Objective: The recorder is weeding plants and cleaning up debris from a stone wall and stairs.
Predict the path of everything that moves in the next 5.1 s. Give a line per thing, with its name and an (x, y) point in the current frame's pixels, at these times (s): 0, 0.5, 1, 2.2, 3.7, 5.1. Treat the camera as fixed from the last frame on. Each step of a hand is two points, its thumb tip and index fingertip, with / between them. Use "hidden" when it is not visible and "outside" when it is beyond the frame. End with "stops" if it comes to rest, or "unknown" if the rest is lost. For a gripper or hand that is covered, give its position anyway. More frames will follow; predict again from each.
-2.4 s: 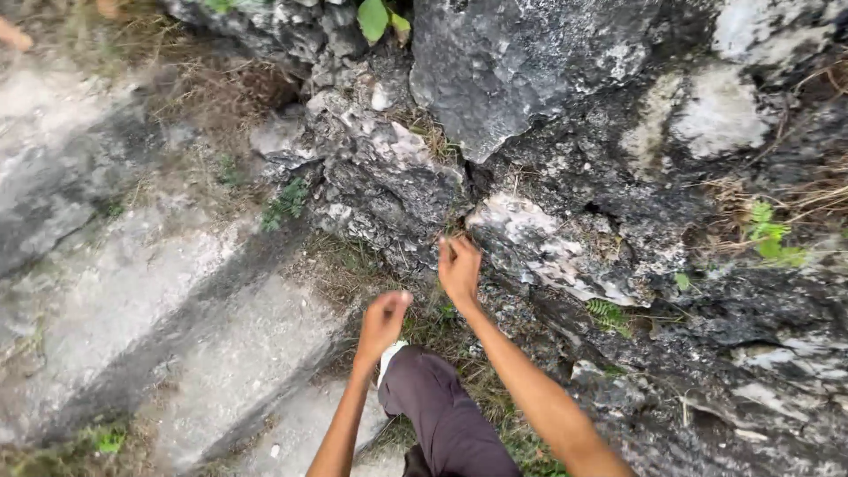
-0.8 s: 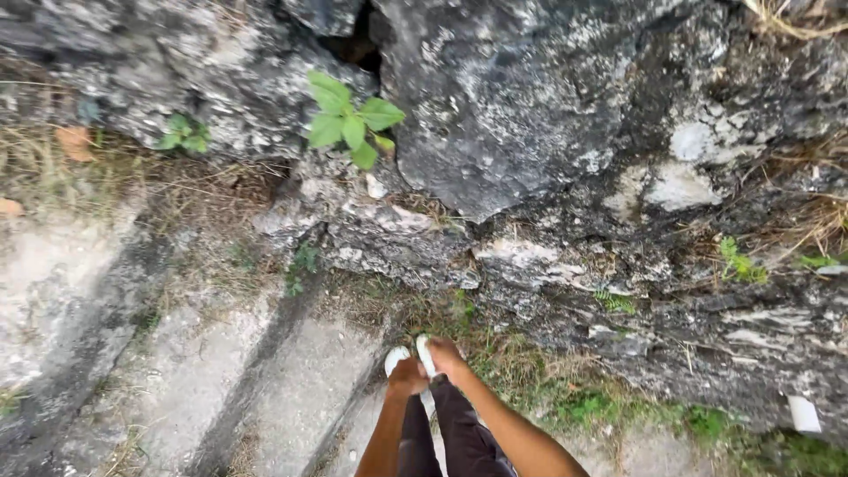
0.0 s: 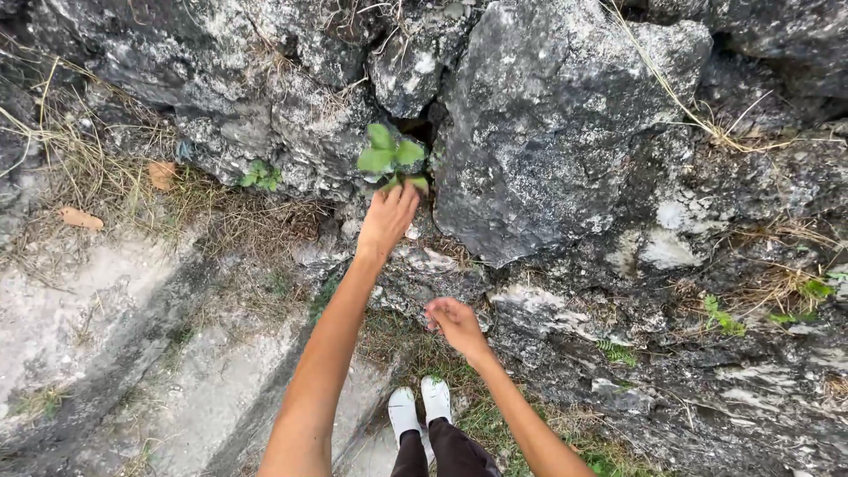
broad-leaved green weed: (392, 159) (371, 216) (369, 218) (336, 416) hidden hidden
long dry grass stalk: hidden hidden hidden hidden outside (299, 425)
left hand: (404, 214)/(413, 191) (410, 211)/(411, 206) (408, 237)/(416, 228) (319, 402)/(320, 395) (407, 255)/(408, 251) (363, 404)/(357, 386)
right hand: (432, 309)/(426, 310) (425, 197)/(417, 200) (429, 195)/(425, 203) (350, 411)/(352, 390) (399, 22)/(410, 46) (430, 404)/(429, 389)

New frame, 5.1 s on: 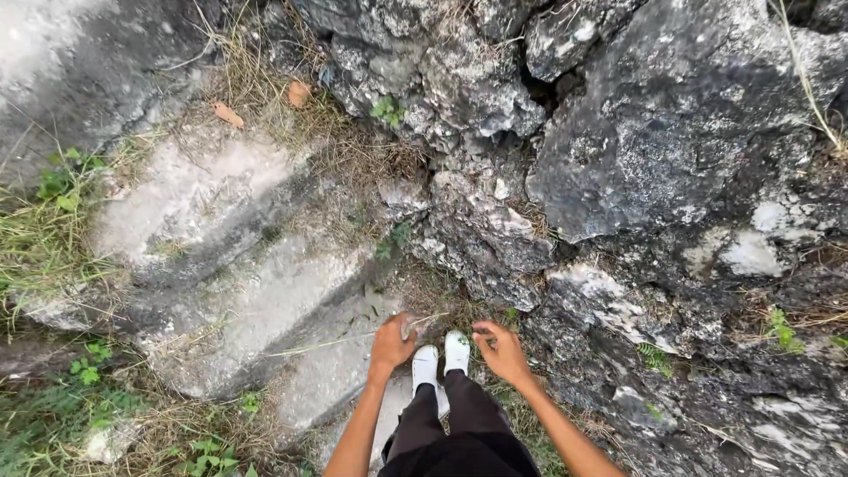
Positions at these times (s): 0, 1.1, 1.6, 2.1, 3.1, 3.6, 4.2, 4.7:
left hand: (412, 330)/(408, 315) (422, 230)/(422, 230) (407, 128)/(399, 109) (407, 113)/(403, 97) (398, 115)/(395, 104) (401, 134)/(410, 131) (414, 102)/(404, 100) (412, 112)/(412, 114)
right hand: (475, 336)/(474, 324) (440, 238)/(438, 239) (437, 127)/(422, 101) (432, 137)/(425, 97) (428, 138)/(420, 96) (426, 140)/(417, 97) (435, 144)/(424, 97) (432, 150)/(422, 97)

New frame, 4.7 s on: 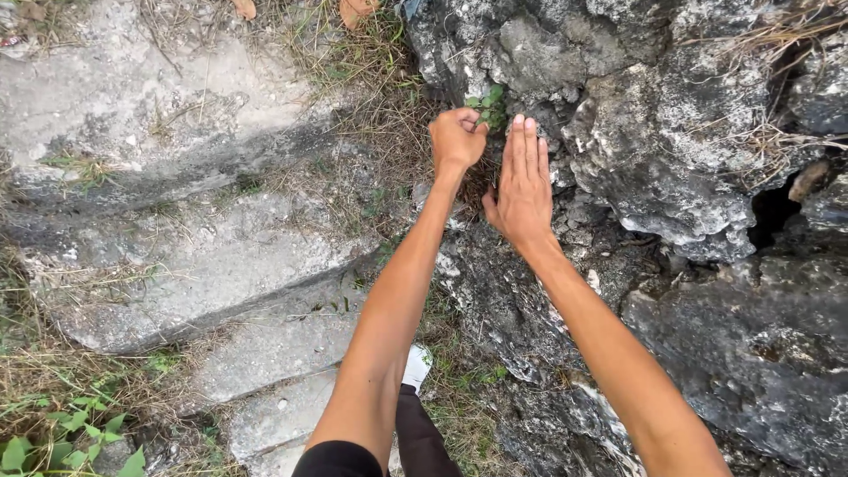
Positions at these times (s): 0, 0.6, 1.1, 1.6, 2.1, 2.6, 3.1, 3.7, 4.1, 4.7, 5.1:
small dark green fern-like weed: (415, 244) (415, 244) (415, 244) (415, 244) (415, 244) (399, 224) (385, 197) (353, 328) (328, 262) stops
small thin green sprig: (375, 203) (375, 203) (375, 203) (375, 203) (375, 203) (375, 203) (375, 203) (375, 203) (375, 203) (372, 164) (346, 188)
left hand: (484, 124)/(481, 126) (389, 239)/(392, 223) (384, 336)/(376, 330) (403, 327)/(393, 334) (388, 315)/(388, 321) (339, 334)/(342, 339) (321, 334)/(325, 341) (339, 325)/(342, 327) (335, 278)/(339, 281) (317, 283)/(321, 289) (313, 282)/(318, 285)
right hand: (489, 195)/(518, 127) (489, 195)/(525, 130) (447, 335)/(443, 328) (411, 366)/(410, 360) (394, 295)/(394, 290) (360, 222)/(375, 212) (378, 196)/(380, 203) (350, 329)/(350, 330) (352, 222)/(349, 202) (378, 185)/(381, 176) (365, 197)/(370, 200)

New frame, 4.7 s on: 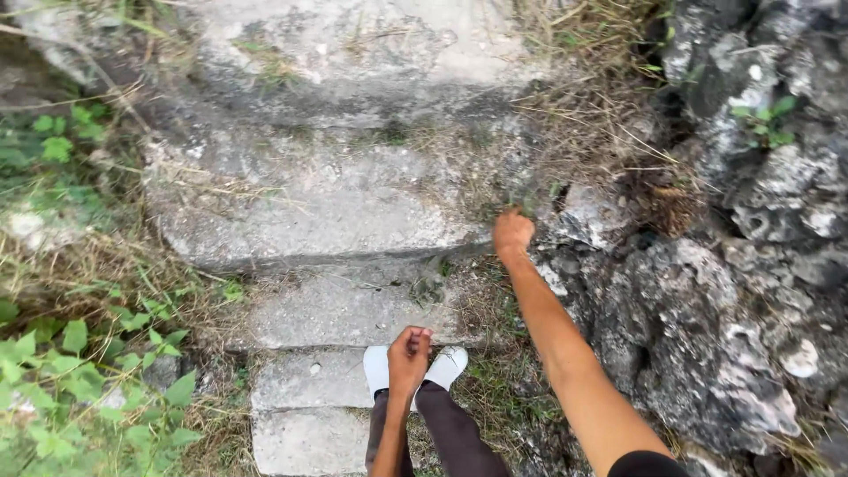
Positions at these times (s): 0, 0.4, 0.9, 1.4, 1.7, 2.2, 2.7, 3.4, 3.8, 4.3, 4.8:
small thin green sprig: (519, 207) (489, 227) hidden hidden hidden hidden hidden hidden hidden hidden hidden
large leafy green vine weed: (93, 391) (93, 391) (93, 391) (93, 391) (93, 391) (93, 391) (93, 391) (93, 391) (93, 391) (93, 391) (39, 388)
left hand: (427, 331)/(428, 337) (422, 327)/(425, 330) (371, 351)/(376, 351) (276, 448)/(281, 444) outside outside outside outside outside outside outside
right hand: (505, 221)/(510, 210) (492, 235)/(495, 238) (400, 344)/(396, 340) (374, 335)/(376, 335) (286, 405)/(292, 404) outside outside outside outside outside outside/(15, 472)

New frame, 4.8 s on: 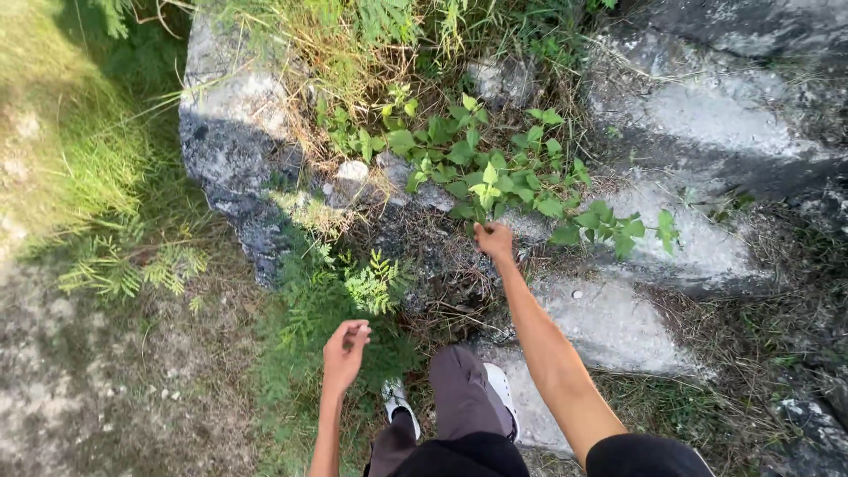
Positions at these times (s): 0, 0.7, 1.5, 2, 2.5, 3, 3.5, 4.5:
large leafy green vine weed: (510, 172) (486, 194) (508, 165) (423, 191) (450, 150) (378, 249) (365, 230) (379, 252)
left hand: (365, 328)/(365, 322) (389, 311)/(390, 306) (428, 232)/(427, 227) (429, 227)/(428, 227) (377, 221)/(385, 219) (347, 233)/(353, 228) (363, 229)/(358, 227) (375, 270)/(367, 260)
right hand: (478, 221)/(482, 226) (452, 246)/(452, 255) (469, 153)/(483, 138) (435, 190)/(437, 201) (372, 131)/(377, 137) (380, 220)/(375, 231) (341, 182)/(332, 189) (402, 213)/(397, 228)

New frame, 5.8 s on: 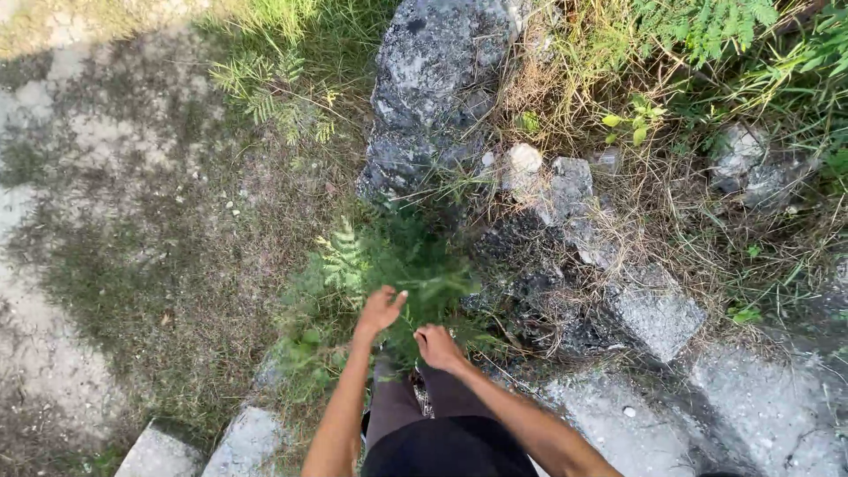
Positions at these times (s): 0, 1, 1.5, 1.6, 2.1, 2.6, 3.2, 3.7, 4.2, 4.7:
clump of dry grass: (613, 212) (613, 212) (599, 212) (595, 214) (438, 345) hidden hidden hidden hidden hidden
wisp of dry grass: hidden hidden hidden hidden (614, 242) (614, 242) (610, 236) (476, 359) hidden hidden
tangle of dry brown stems: hidden hidden hidden hidden hidden hidden hidden (559, 287) (547, 273) (562, 337)
left hand: (405, 295)/(392, 291) (414, 297)/(411, 295) (456, 263)/(450, 245) (469, 258)/(464, 242) (530, 259)/(527, 252) (513, 292)/(504, 290) (519, 287)/(514, 277) (522, 289)/(530, 279) (513, 299)/(514, 289) (568, 301)/(565, 295)
right hand: (416, 331)/(419, 334) (483, 271)/(482, 265) (568, 213)/(598, 213) (574, 218)/(589, 220) (451, 312)/(447, 313) (572, 265)/(580, 251) (600, 239)/(601, 241) (497, 346)/(490, 352) (575, 268)/(570, 263) (567, 351)/(545, 366)

